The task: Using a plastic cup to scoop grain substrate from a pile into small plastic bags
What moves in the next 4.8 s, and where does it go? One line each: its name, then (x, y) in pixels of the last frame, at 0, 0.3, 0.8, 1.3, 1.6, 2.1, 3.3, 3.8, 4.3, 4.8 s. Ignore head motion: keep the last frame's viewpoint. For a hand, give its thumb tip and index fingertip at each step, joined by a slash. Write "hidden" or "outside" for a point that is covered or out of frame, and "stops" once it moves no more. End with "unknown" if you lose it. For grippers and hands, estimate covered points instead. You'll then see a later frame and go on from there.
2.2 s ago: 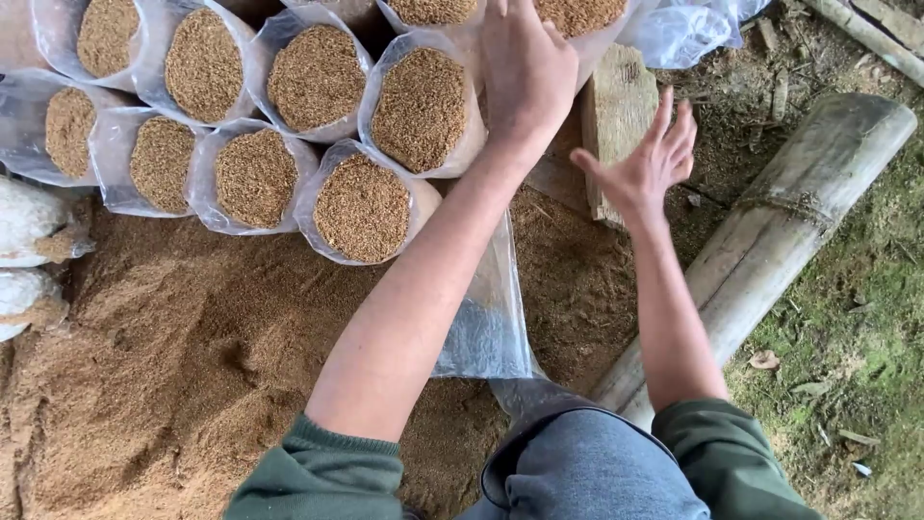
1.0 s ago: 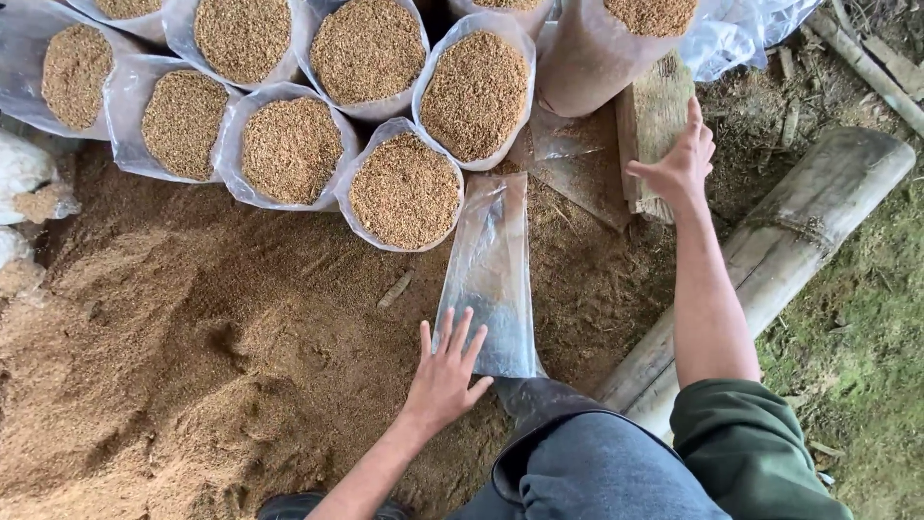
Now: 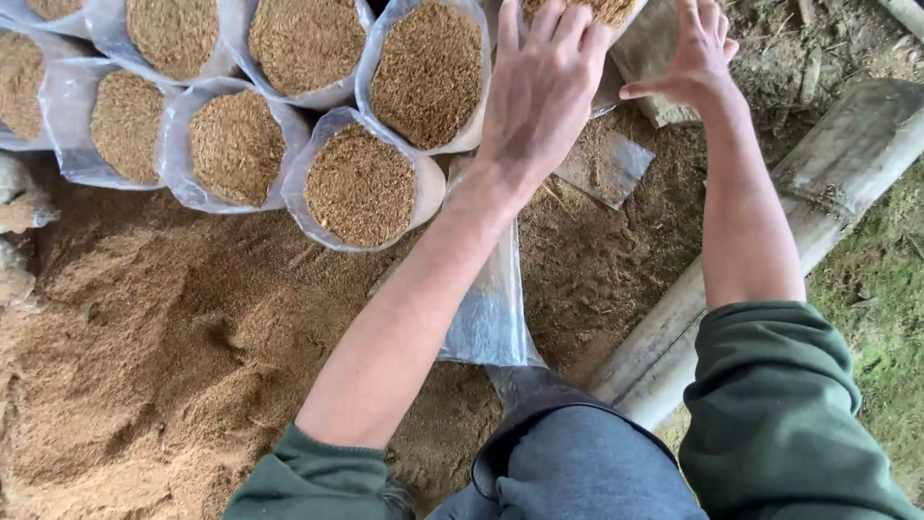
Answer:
clear plastic bag: (488, 296) (488, 296) (488, 296) (363, 379) (229, 501) outside outside outside outside outside
left hand: (580, 63)/(593, 22) (618, 78)/(614, 1) (435, 375)/(424, 324) (326, 403)/(331, 389) (208, 465)/(235, 478) outside outside outside outside outside
right hand: (619, 93)/outside (634, 65)/outside (497, 279)/(520, 256) (421, 374)/(450, 370) (245, 488)/(299, 427) (207, 509)/(244, 465) (156, 427)/(121, 421) outside outside (97, 427)/(85, 397)

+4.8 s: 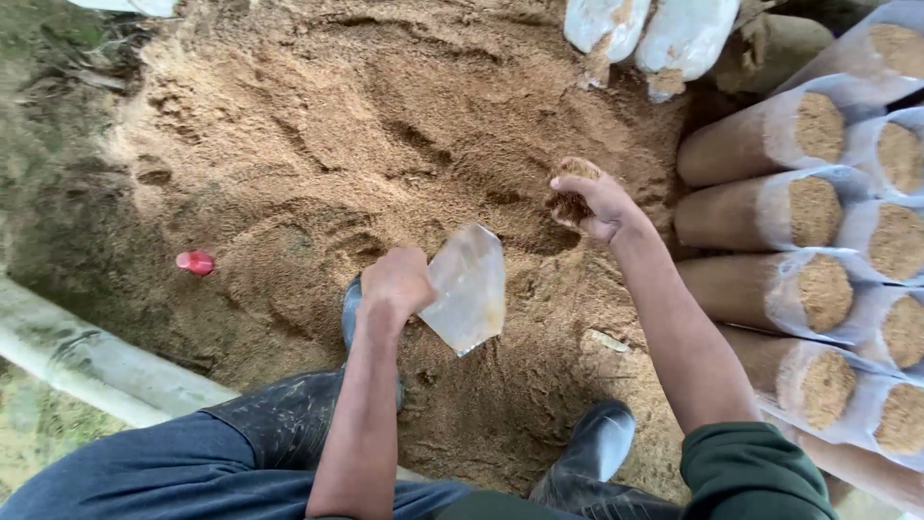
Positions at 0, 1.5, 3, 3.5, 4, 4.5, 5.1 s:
clear plastic bag: (466, 286) (524, 256) (505, 256) (525, 256) (514, 256) (546, 297) (496, 253)
left hand: (424, 287)/(420, 286) (510, 254)/(516, 279) (467, 232)/(460, 253) (490, 219)/(491, 234) (497, 228)/(501, 239) (506, 268)/(510, 278) (451, 247)/(459, 268)
right hand: (551, 186)/(561, 164) (515, 275)/(513, 242) (497, 204)/(494, 185) (525, 226)/(541, 199) (517, 261)/(500, 244) (559, 292)/(526, 272) (509, 179)/(500, 172)

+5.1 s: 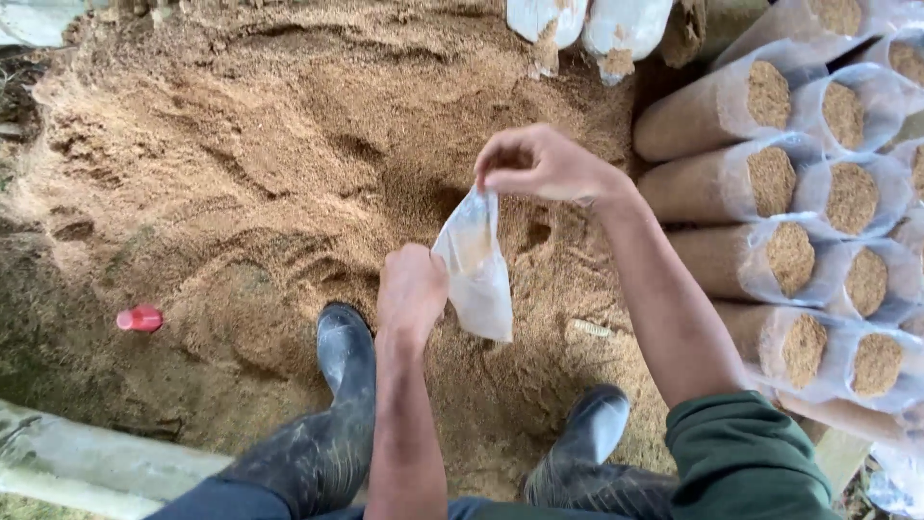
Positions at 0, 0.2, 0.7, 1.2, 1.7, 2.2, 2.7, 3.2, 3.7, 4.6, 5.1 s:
clear plastic bag: (475, 264) (465, 233) (458, 201) (483, 257) (494, 259) (475, 265) (473, 269) (458, 324) (484, 344) (420, 285) (437, 302)
left hand: (427, 265)/(438, 285) (428, 244)/(444, 273) (422, 228)/(430, 233) (432, 264)/(430, 262) (439, 257)/(445, 257) (431, 244)/(439, 248) (420, 256)/(435, 260) (403, 314)/(413, 304) (432, 344)/(438, 350) (415, 316)/(420, 334) (396, 329)/(412, 349)
right hand: (480, 189)/(469, 181) (461, 141)/(461, 99) (462, 218)/(452, 193) (456, 250)/(455, 208) (517, 188)/(520, 166) (477, 260)/(450, 243) (449, 263)/(454, 263) (470, 356)/(418, 308) (440, 310)/(419, 287) (418, 229)/(393, 212) (458, 291)/(453, 300)

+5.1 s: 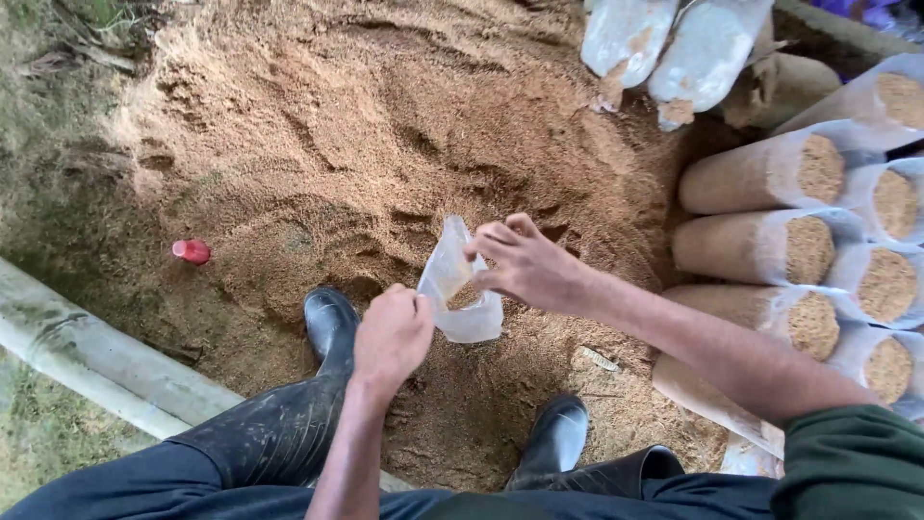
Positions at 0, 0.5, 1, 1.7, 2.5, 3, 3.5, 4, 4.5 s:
clear plastic bag: (462, 286) (454, 317) (442, 258) (485, 273) (460, 274) (462, 258) (475, 245) (484, 253) (456, 277)
left hand: (420, 301)/(430, 324) (418, 283)/(426, 284) (412, 254)/(427, 249) (448, 248)/(459, 244) (427, 243)/(440, 240) (426, 239)/(436, 237) (441, 236)/(454, 234) (441, 226)/(451, 224) (432, 235)/(439, 231)
right hand: (484, 278)/(477, 286) (479, 337)/(457, 333) (483, 244)/(461, 213) (497, 220)/(507, 195) (422, 274)/(429, 267) (516, 230)/(537, 200) (484, 229)/(482, 178) (509, 187)/(516, 164) (460, 287)/(437, 257)

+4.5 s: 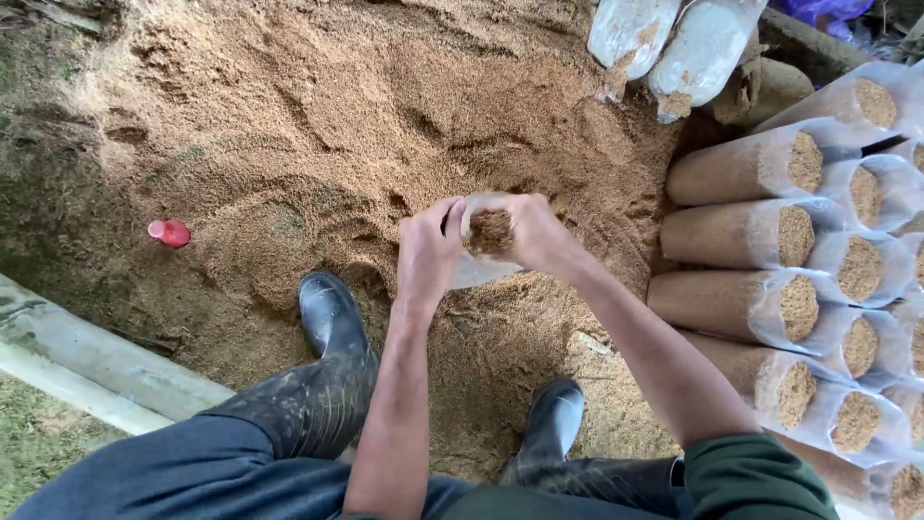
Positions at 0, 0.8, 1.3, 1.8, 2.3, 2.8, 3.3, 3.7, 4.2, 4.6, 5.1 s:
clear plastic bag: (484, 248) (476, 260) (487, 260) (484, 240) (437, 141) (437, 213) (472, 248) (482, 233) (469, 254) (480, 260) (478, 264)
left hand: (462, 205)/(465, 202) (453, 225)/(461, 222) (454, 223)/(465, 224) (437, 209)/(444, 202) (349, 118)/(368, 131) (363, 192)/(368, 182) (425, 219)/(432, 219) (447, 205)/(457, 203) (440, 210)/(454, 211) (454, 223)/(468, 223) (452, 230)/(466, 229)
right hand: (488, 259)/(465, 228) (472, 262)/(479, 253) (458, 255)/(470, 257) (560, 176)/(547, 179) (389, 271)/(386, 264) (426, 252)/(403, 225) (475, 241)/(474, 190) (496, 195)/(499, 172) (477, 255)/(445, 225) (495, 269)/(479, 264) (471, 267)/(471, 261)

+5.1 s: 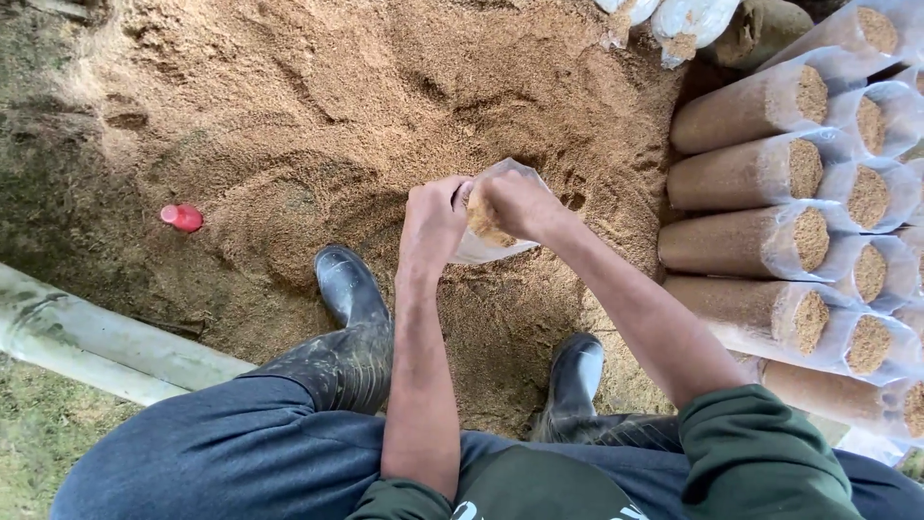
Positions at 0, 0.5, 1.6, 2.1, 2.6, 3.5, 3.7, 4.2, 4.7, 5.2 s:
clear plastic bag: (497, 220) (497, 218) (482, 179) (472, 189) (462, 201) (453, 218) (458, 218) (453, 210) stops
left hand: (470, 187)/(483, 186) (451, 185)/(464, 187) (441, 149)/(442, 143) (439, 155)/(445, 157) (429, 166)/(438, 162) (425, 196)/(435, 196) (422, 204)/(435, 207) (413, 192)/(424, 189) (417, 184)/(428, 182) (418, 186)/(426, 184)
right hand: (487, 227)/(486, 222) (515, 148)/(499, 153) (516, 143)/(509, 128) (495, 148)/(490, 112) (469, 218)/(465, 200) (456, 217)/(441, 210) (456, 214)/(446, 212) (447, 215)/(435, 217) (432, 195)/(439, 208) (435, 199)/(423, 201)

